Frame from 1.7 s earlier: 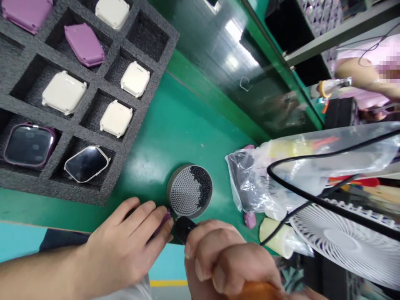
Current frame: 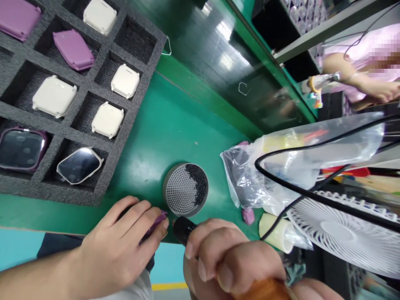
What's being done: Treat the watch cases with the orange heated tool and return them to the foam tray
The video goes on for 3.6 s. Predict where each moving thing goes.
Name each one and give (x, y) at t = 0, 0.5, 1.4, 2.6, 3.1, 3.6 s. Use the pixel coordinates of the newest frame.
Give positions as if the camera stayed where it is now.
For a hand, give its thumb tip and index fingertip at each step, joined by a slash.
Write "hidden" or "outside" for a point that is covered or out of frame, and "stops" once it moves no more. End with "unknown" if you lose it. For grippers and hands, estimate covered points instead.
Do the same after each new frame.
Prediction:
orange electric hand tool with black tip: (253, 287) (262, 285) (277, 281) (241, 285) (227, 278) (222, 282)
left hand: (154, 238)/(167, 223) (154, 237)/(165, 220) (154, 242)/(164, 225) (161, 240)/(169, 222) (159, 232)/(166, 218) (156, 225)/(165, 220)

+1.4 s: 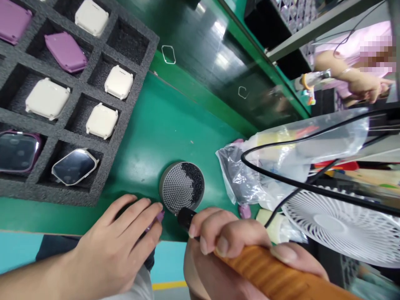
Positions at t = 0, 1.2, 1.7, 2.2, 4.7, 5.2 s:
orange electric hand tool with black tip: (266, 271) (233, 278) (221, 271) (216, 275) hidden hidden
purple watch case: (156, 219) (155, 222) (152, 218) (153, 216) hidden outside
left hand: (152, 241)/(161, 223) (158, 238)/(166, 221) (156, 231)/(163, 217) (153, 223)/(162, 218) outside outside
right hand: (305, 292)/(281, 257) (268, 296)/(240, 295) (262, 299)/outside (277, 292)/outside unknown

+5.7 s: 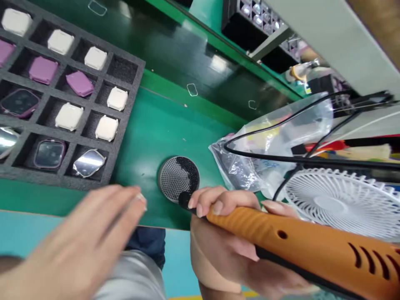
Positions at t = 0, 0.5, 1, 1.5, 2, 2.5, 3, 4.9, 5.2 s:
orange electric hand tool with black tip: (288, 238) (264, 224) (234, 244) (203, 228) (200, 228) (195, 227) (239, 219) hidden (243, 230)
white watch case: (80, 155) (151, 204) (157, 205) (158, 204) (156, 204) (157, 203) (158, 206) (158, 203) (154, 206)
right hand: (344, 292)/(274, 210) (296, 255)/(254, 199) (264, 270)/(231, 243) (228, 250)/(206, 234) (232, 226)/(197, 238) (206, 224)/(184, 236) (256, 277)/(229, 201) unknown

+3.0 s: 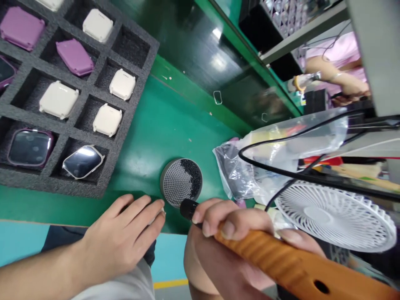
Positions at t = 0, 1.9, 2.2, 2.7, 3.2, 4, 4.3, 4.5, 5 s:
orange electric hand tool with black tip: (284, 262) hidden (279, 269) (260, 247) (248, 250) (232, 255) (227, 249) (217, 245) (212, 242)

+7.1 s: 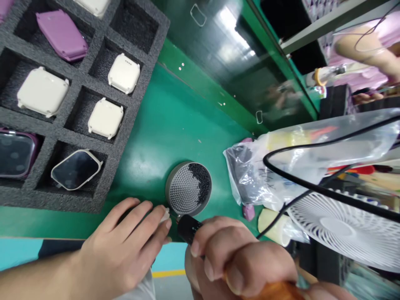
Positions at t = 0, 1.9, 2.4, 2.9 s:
purple watch case: hidden hidden (15, 189) (139, 226)

